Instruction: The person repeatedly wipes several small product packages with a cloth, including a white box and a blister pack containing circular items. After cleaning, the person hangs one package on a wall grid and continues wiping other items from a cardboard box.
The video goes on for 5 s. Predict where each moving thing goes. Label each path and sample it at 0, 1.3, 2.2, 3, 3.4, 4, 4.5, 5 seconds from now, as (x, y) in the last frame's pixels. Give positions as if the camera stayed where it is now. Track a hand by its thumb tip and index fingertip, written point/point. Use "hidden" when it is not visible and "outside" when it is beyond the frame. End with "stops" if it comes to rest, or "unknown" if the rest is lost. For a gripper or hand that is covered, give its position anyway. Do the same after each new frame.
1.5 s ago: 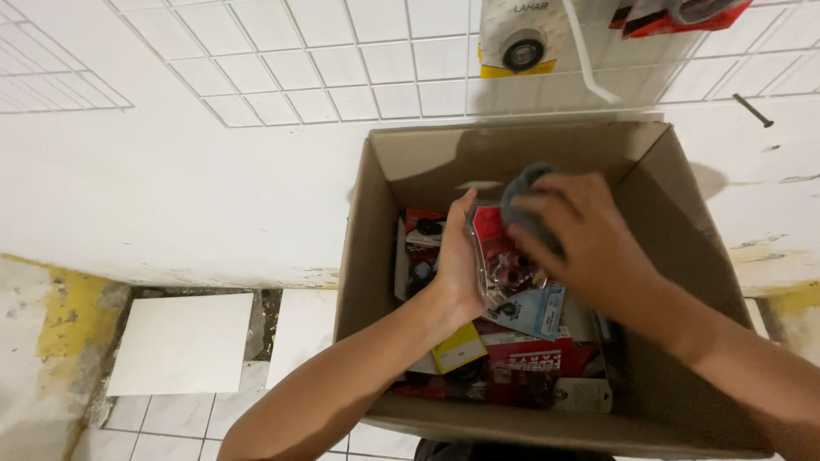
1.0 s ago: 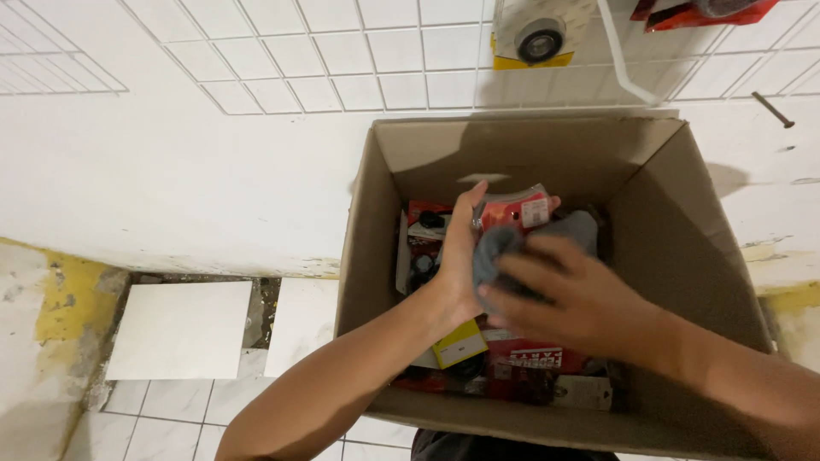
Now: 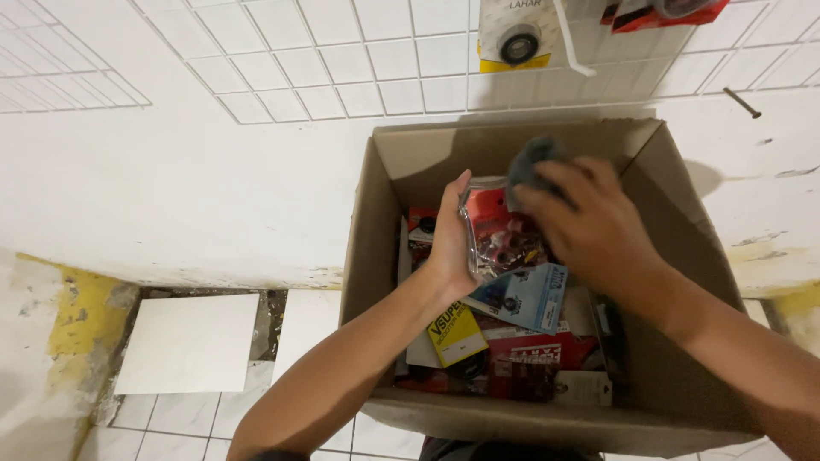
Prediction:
red and clear blister pack of rollers: (502, 233) (471, 207) (475, 224) (488, 222) (497, 224) (488, 229) (493, 225) (487, 238)
gray and yellow cloth: (534, 174) (522, 192) (503, 219) (522, 201) (536, 190) (514, 204) (528, 187) (512, 212)
left hand: (464, 172)/(509, 195) (419, 169)/(477, 159) (452, 172)/(511, 179) (465, 174)/(516, 191) (472, 171)/(524, 185) (472, 168)/(507, 175) (478, 161)/(514, 167) (486, 165)/(519, 176)
right hand: (539, 209)/(518, 196) (508, 233)/(510, 227) (503, 243)/(489, 225) (520, 212)/(509, 199) (550, 205)/(526, 192) (530, 207)/(502, 196) (543, 203)/(515, 188) (529, 216)/(498, 207)

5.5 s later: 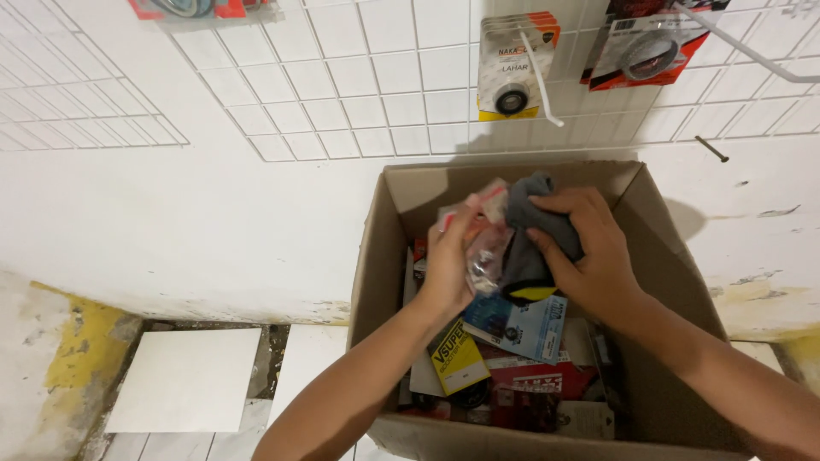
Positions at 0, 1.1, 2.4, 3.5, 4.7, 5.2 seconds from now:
red and clear blister pack of rollers: (479, 238) (475, 234) (459, 215) (478, 192) (503, 208) (486, 198)
gray and yellow cloth: (533, 237) (532, 262) (527, 272) (539, 260) (549, 250) (546, 247)
left hand: (477, 201)/(499, 197) (474, 190)/(477, 210) (440, 178)/(448, 195) (467, 196)/(457, 179) (488, 211)/(479, 187) (474, 207)/(465, 190)
right hand: (534, 227)/(536, 199) (528, 229)/(541, 222) (515, 233)/(529, 219) (535, 210)/(553, 209) (553, 198)/(565, 191) (547, 205)/(563, 192)

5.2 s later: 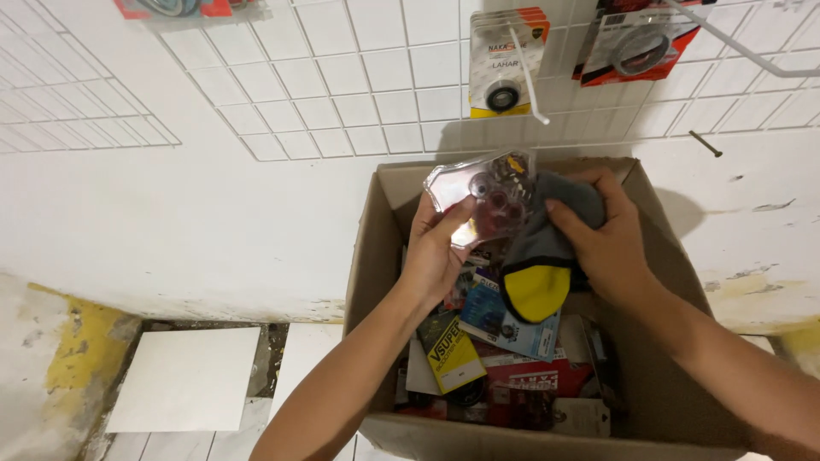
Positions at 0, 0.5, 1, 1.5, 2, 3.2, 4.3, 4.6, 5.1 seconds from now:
red and clear blister pack of rollers: (482, 197) (482, 192) (489, 191) (478, 189) (480, 191) (498, 195) (471, 224) (473, 231) (491, 227)
gray and yellow cloth: (543, 247) (516, 258) (518, 264) (532, 245) (506, 246) (515, 239) (477, 271) (485, 261) (493, 266)
left hand: (469, 207)/(460, 190) (499, 216)/(484, 200) (508, 222)/(492, 202) (481, 204)/(476, 190) (426, 175)/(480, 207) (477, 205)/(481, 204) (432, 200)/(496, 192) (461, 213)/(494, 188) (467, 208)/(502, 185)
right hand: (544, 205)/(560, 191) (527, 223)/(544, 208) (529, 225)/(551, 206) (536, 220)/(559, 197) (511, 271)/(496, 253) (525, 277)/(513, 259) (477, 310)/(457, 263) (488, 295)/(476, 237) (497, 301)/(469, 277)

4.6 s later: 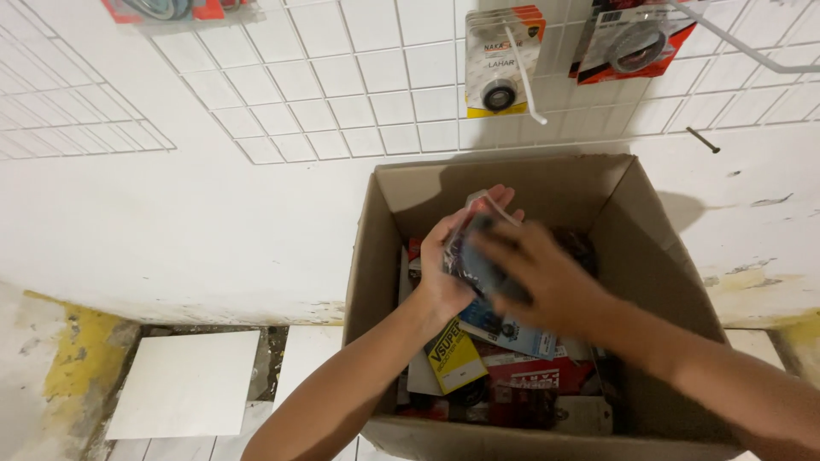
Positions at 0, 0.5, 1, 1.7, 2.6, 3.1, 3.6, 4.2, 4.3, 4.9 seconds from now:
red and clear blister pack of rollers: (474, 230) (492, 225) (503, 219) (485, 235) (474, 242) (490, 254) (493, 236) (507, 230) (480, 263) (512, 209)
gray and yellow cloth: (487, 260) (495, 265) (486, 256) (486, 277) (504, 227) (521, 210) (485, 255) (475, 280) (509, 231) (535, 277)
left hand: (462, 212)/(494, 187) (468, 207)/(503, 184) (472, 210)/(508, 184) (457, 207)/(492, 173) (460, 204)/(494, 173) (479, 216)/(509, 195) (482, 208)/(517, 190) (487, 211)/(524, 200) (490, 208)/(517, 201) (489, 198)/(476, 175)
right hand: (490, 294)/(477, 236) (499, 300)/(470, 277) (505, 283)/(473, 266) (496, 309)/(476, 293) (510, 258)/(489, 240) (516, 240)/(497, 211) (501, 279)/(479, 259) (484, 297)/(472, 297) (502, 256)/(501, 227) (510, 245)/(528, 196)

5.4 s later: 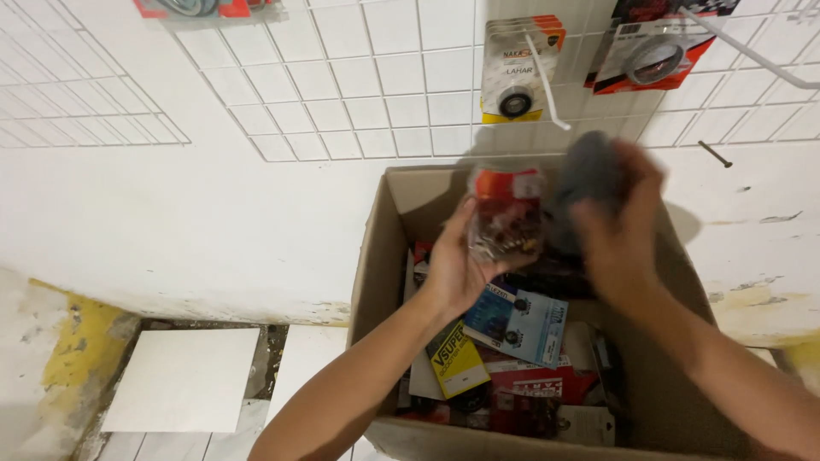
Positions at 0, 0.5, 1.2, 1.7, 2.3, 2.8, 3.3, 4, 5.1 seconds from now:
red and clear blister pack of rollers: (507, 213) (520, 232) (527, 225) (504, 206) (489, 196) (517, 202) (515, 195) (520, 233) hidden
gray and yellow cloth: (589, 186) (567, 218) (569, 173) (561, 179) (508, 235) (497, 238) (497, 236) (559, 190) (518, 221)
left hand: (476, 202)/(496, 180) (496, 212)/(507, 199) (500, 210)/(516, 194) (462, 187)/(483, 168) (455, 187)/(468, 169) (474, 210)/(491, 195) (470, 210)/(508, 204) (519, 235)/(503, 200) (511, 244)/(511, 203)
right hand: (587, 218)/(601, 154) (536, 240)/(502, 233) (566, 203)/(551, 187) (558, 213)/(549, 201) (524, 267)/(500, 261) (514, 267)/(480, 258) (508, 255)/(491, 238) (555, 207)/(543, 196) (521, 249)/(512, 221)

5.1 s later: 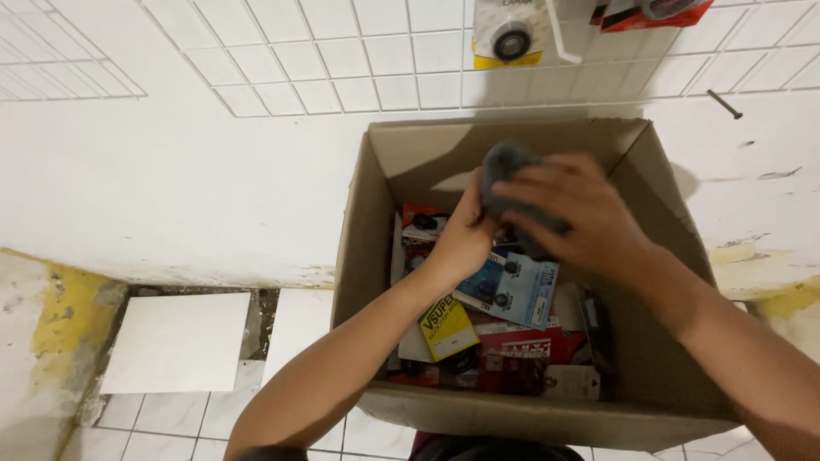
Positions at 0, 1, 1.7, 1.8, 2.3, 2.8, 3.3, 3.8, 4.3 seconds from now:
red and clear blister pack of rollers: hidden (508, 191) (506, 191) (506, 191) (504, 191) (486, 184) (473, 165) (486, 175) (506, 175)
gray and yellow cloth: (510, 182) (543, 158) (530, 168) (512, 170) (538, 155) (542, 188) (500, 202) (474, 232) (501, 210)
left hand: (502, 207)/(502, 161) (512, 197)/(512, 161) (504, 205)/(511, 177) (504, 215)/(517, 186) (507, 199)/(519, 177) (451, 150)/(466, 128) (428, 153)/(467, 135) (429, 148)/(479, 149) (473, 162)/(481, 155)
right hand: (513, 213)/(503, 182) (533, 174)/(534, 152) (524, 186)/(521, 166) (508, 202)/(498, 181) (527, 189)/(526, 169) (538, 185)/(534, 163) (505, 228)/(492, 215) (476, 257)/(462, 248) (510, 224)/(494, 213)

